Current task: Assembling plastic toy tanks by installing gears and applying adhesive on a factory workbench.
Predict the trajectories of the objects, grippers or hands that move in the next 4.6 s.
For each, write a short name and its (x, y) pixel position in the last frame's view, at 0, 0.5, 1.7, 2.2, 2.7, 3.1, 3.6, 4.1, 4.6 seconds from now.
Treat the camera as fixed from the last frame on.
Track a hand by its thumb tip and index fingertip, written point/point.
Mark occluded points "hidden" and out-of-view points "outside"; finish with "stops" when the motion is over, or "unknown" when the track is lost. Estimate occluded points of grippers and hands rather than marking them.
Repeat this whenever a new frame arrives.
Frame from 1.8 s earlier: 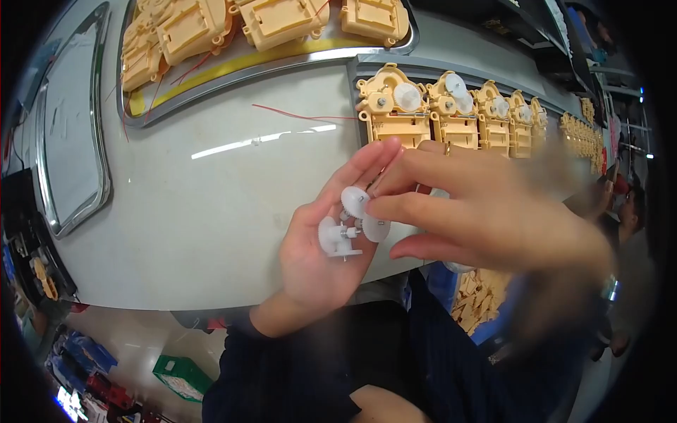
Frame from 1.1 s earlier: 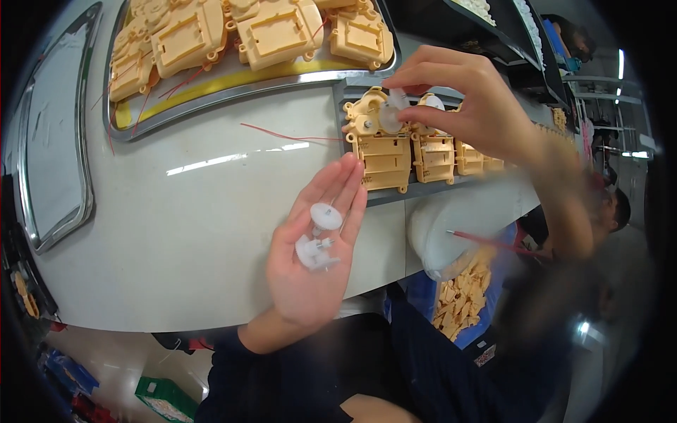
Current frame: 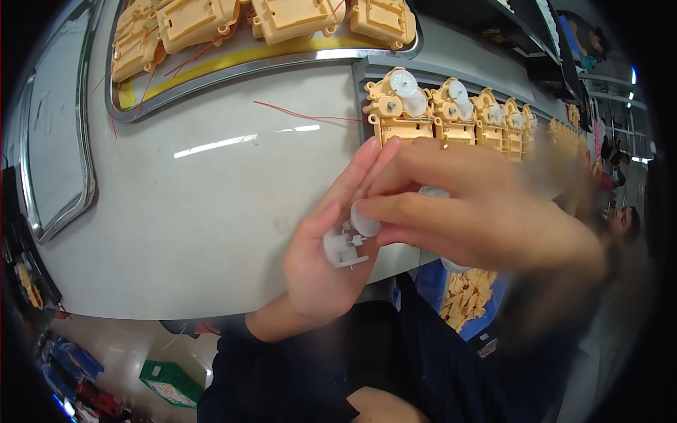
white gear with metal shaft: (365, 219) (377, 231) (487, 104) (488, 105) (482, 105) (483, 102) (497, 106) (494, 102) (491, 105)
white gear with metal shaft: (335, 247) (350, 250) hidden hidden (322, 243) (326, 242) (330, 240) hidden hidden
white gear with metal shaft: (351, 260) (361, 271) hidden hidden (337, 261) (340, 260) (344, 258) hidden hidden
left hand: (331, 205)/(378, 142) (337, 206)/(377, 194) unknown
right hand: (401, 236)/(378, 214) (398, 251)/(387, 216) (493, 121)/(489, 97) (493, 118)/(491, 97) (496, 115)/(490, 98) (504, 105)/(499, 96) (514, 114)/(507, 104) (510, 107)/(504, 98) (508, 107)/(504, 102)

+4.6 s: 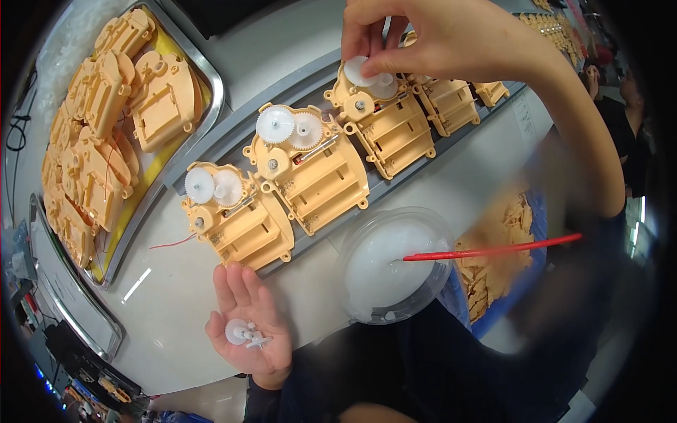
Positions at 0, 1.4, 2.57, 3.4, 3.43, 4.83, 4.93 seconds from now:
white gear with metal shaft: hidden (283, 374) (429, 44) (419, 44) stops
white gear with metal shaft: hidden (259, 371) (235, 312) (230, 313) (230, 313) (235, 314) (277, 318)
right hand: (376, 62)/(376, 54) (316, 383)/(290, 382) (434, 59)/(418, 33) (433, 59)/(417, 37) (433, 59)/(417, 37) (500, 120)/(475, 14) (418, 287)/(345, 315)

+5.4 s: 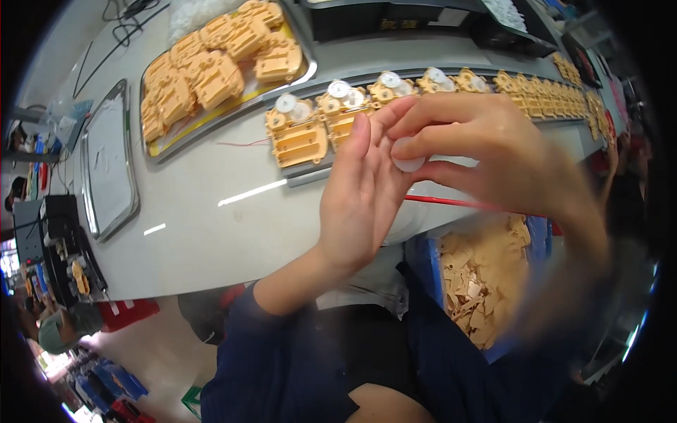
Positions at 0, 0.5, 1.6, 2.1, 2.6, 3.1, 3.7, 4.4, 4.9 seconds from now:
white gear with metal shaft: (407, 154) (489, 72) (472, 73) (471, 73) (467, 69) (462, 74) stops
left hand: (346, 111)/(413, 97) (216, 173)/(231, 145) (199, 186)/(208, 171) (193, 194)/(203, 180) (203, 193)/(213, 178) (248, 187)/(260, 181) (250, 204)/(266, 198) (244, 162)/(272, 156) (257, 135)/(277, 119)
right hand: (434, 166)/(419, 150) (490, 82)/(492, 74) (478, 87)/(472, 76) (479, 92)/(476, 80) (483, 84)/(476, 74) outside outside outside (282, 171)/(236, 166)

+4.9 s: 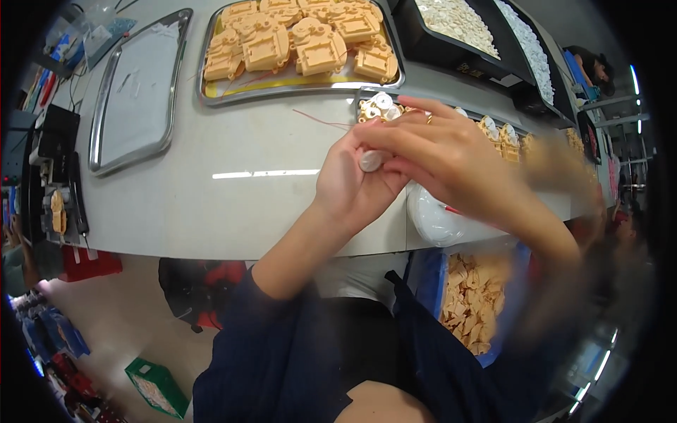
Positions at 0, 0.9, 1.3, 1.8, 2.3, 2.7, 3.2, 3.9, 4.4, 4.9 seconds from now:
cream spoked gear: hidden (426, 116) (387, 101) (397, 95) (399, 92) (374, 104) stops
cream spoked gear: hidden (353, 154) (335, 160) (328, 160) (324, 159) (330, 159) (368, 165) (443, 99) (425, 107) (423, 107)
cream spoked gear: hidden (335, 174) (322, 177) (311, 178) (308, 178) (313, 180) (330, 172) (353, 162) stops
cream spoked gear: hidden (335, 184) (322, 187) (319, 186) (319, 185) (322, 187) (344, 187) (339, 189) stops
cream spoked gear: hidden (333, 192) (321, 194) (319, 195) (320, 192) (322, 195) (337, 200) stops
left hand: (368, 118)/(399, 113) (329, 148)/(367, 126) (313, 156)/(341, 132) (306, 156)/(338, 130) (305, 156)/(333, 128) (302, 154)/(342, 128) (316, 153)/(372, 139) (327, 161)/(367, 142) (319, 161)/(360, 138) unknown
right hand: (401, 159)/(371, 138) (434, 119)/(429, 111) (391, 96)/(389, 95) (402, 85)/(399, 86) (408, 84)/(403, 84) (392, 97)/(386, 83) (388, 175)/(368, 158) (452, 109)/(451, 104) (440, 115)/(439, 111) (437, 116)/(437, 111)

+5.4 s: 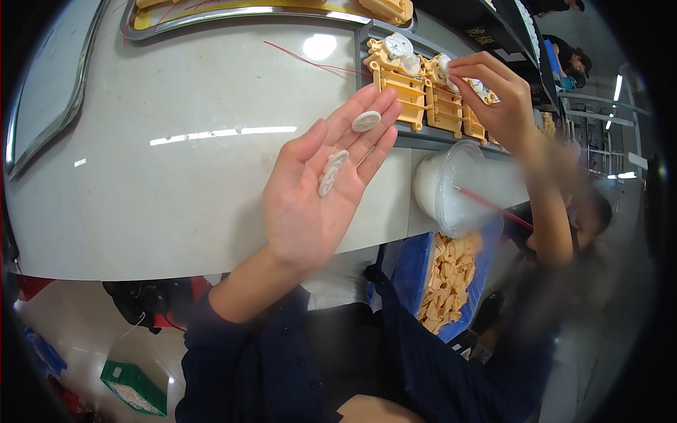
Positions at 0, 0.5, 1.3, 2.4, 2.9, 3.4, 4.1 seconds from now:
cream spoked gear: (376, 125) (381, 127) (421, 150) (476, 85) stops
cream spoked gear: (346, 166) (350, 169) (381, 194) hidden hidden (371, 179) (538, 216)
cream spoked gear: (334, 184) (338, 185) (358, 205) hidden hidden (348, 202) (374, 221)
right hand: (460, 81)/(457, 72) (446, 120)/(445, 95) (443, 166)/(436, 145) (487, 92)/(490, 90) (488, 99)/(486, 92) (445, 190)/(441, 153) (503, 219)/(518, 175)

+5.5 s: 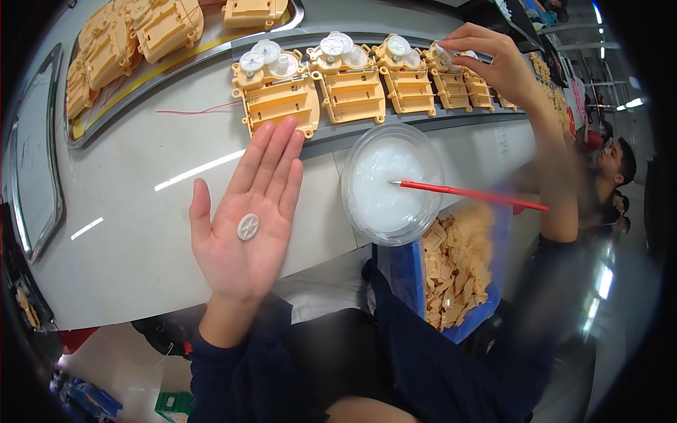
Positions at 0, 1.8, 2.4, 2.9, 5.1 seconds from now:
cream spoked gear: (248, 226) (291, 218) (513, 44) (467, 57) (468, 57)
left hand: (190, 171)/(268, 124) (227, 142)/(332, 90) (293, 119)/(367, 59) (165, 176)/(198, 126) (167, 181)/(199, 139)
right hand: (458, 61)/(442, 45) (486, 134)/(480, 72) (515, 70)/(514, 41) (475, 65)/(465, 48) (479, 60)/(465, 48)

